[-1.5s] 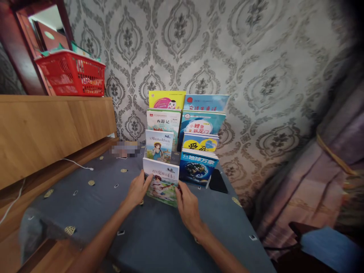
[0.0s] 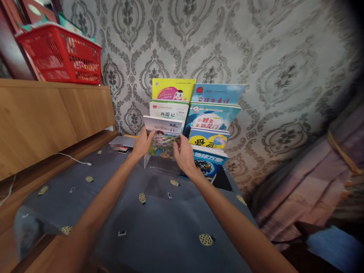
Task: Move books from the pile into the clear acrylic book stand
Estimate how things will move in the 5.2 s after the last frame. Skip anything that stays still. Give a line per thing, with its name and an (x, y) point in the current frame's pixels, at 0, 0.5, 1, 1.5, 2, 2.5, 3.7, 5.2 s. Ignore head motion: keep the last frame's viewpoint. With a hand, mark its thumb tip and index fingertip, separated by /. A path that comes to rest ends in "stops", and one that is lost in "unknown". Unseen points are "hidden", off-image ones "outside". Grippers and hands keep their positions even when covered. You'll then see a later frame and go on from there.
left hand: (154, 129)/(151, 129) (154, 133)/(151, 134) (153, 135)/(149, 137) (151, 129)/(150, 134) (154, 132)/(151, 133) (155, 132)/(151, 132) (153, 134)/(149, 133) (133, 148)/(130, 144)
right hand: (175, 142)/(174, 133) (172, 146)/(172, 137) (170, 149)/(173, 137) (170, 146)/(172, 139) (170, 148)/(172, 138) (170, 146)/(174, 136) (170, 147)/(175, 135) (150, 200)/(143, 192)

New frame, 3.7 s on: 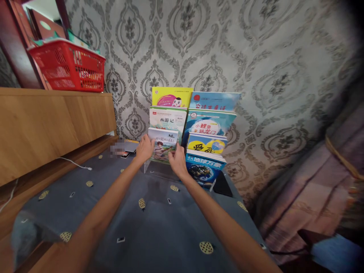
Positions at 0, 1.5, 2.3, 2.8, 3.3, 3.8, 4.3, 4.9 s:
gray notebook: (125, 146) (125, 144) (125, 145) (126, 144) (123, 152) (117, 164) (136, 203) (144, 214)
left hand: (153, 139)/(149, 138) (134, 153)/(131, 149) (131, 151)/(131, 152) (134, 151)/(139, 148) unknown
right hand: (170, 152)/(174, 140) (149, 205)/(143, 197) (149, 206)/(142, 199) (149, 208)/(142, 200) (148, 205)/(142, 200) (147, 204)/(141, 200) (153, 194)/(147, 189) (149, 205)/(143, 196)

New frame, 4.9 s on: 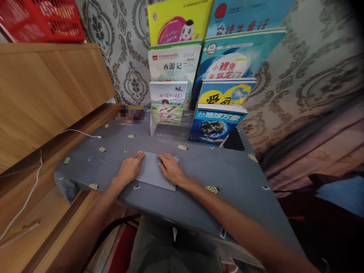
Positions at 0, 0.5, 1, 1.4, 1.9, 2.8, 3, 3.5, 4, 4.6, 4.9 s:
gray notebook: (155, 170) (155, 170) (156, 170) (153, 170) (157, 182) (168, 185) (165, 169) (171, 149) (168, 154) stops
left hand: (140, 160)/(146, 156) (138, 157)/(144, 153) (141, 160)/(144, 155) (155, 190)/(154, 170) (160, 223)/(161, 182) (154, 182)/(154, 189) (146, 154)/(140, 171) (147, 132)/(157, 142) (152, 139)/(159, 140) (165, 151)/(160, 145) (165, 150)/(160, 144)
right hand: (159, 163)/(153, 156) (168, 168)/(165, 158) (172, 168)/(169, 158) (171, 170)/(166, 161) (176, 192)/(174, 179) (173, 191)/(166, 183) (164, 175)/(161, 171) (176, 159)/(174, 162) (179, 156)/(179, 163) (177, 156)/(177, 161) (176, 156)/(175, 160)

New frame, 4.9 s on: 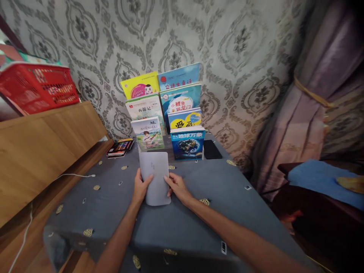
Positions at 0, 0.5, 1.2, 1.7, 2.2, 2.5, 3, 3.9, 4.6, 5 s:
gray notebook: (155, 177) (158, 177) (160, 192) (161, 193) (160, 193) (159, 192) (159, 190) (143, 132) stops
left hand: (153, 174)/(148, 170) (145, 168)/(149, 171) (150, 176)/(149, 171) (150, 177)/(149, 172) (148, 179)/(148, 172) (150, 176)/(148, 172) (147, 172)/(147, 168) (128, 132)/(130, 132) (129, 128)/(131, 128) (131, 128)/(132, 128)
right hand: (162, 177)/(164, 181) (162, 181)/(163, 177) (171, 182)/(175, 188) (154, 184)/(152, 175) (165, 201)/(168, 184) (163, 221)/(167, 195) (176, 193)/(171, 182) (157, 132)/(154, 129) stops

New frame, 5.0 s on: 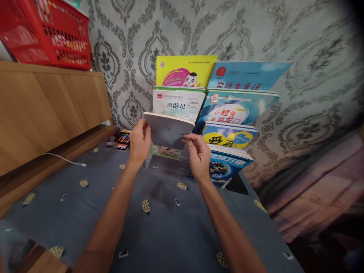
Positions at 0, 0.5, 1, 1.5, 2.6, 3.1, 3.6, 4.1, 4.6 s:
gray notebook: (168, 133) (168, 135) (169, 140) (169, 138) (169, 139) (168, 139) (171, 139) (176, 138) (178, 139)
left hand: (151, 124)/(152, 124) (150, 129)/(153, 130) (152, 136)/(154, 129) (154, 139)/(153, 129) (154, 140)/(155, 131) (156, 139)/(152, 125) (159, 142)/(156, 127) stops
right hand: (190, 140)/(184, 138) (187, 142)/(183, 139) (180, 147)/(178, 142) (180, 146)/(179, 138) (182, 147)/(178, 137) (182, 148)/(179, 136) (180, 147)/(179, 137) (177, 151)/(177, 141) (178, 150)/(177, 142)

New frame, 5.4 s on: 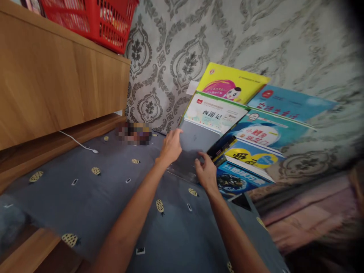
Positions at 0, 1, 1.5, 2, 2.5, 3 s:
left hand: (176, 142)/(184, 133) (176, 138)/(181, 136) (175, 137)/(180, 137) (175, 137)/(178, 139) (149, 142)/(150, 134) (144, 140)/(146, 134)
right hand: (196, 160)/(196, 152) (202, 158)/(200, 149) (200, 162)/(200, 152) (183, 179)/(178, 169) (169, 189)/(163, 185) (169, 189)/(163, 184)

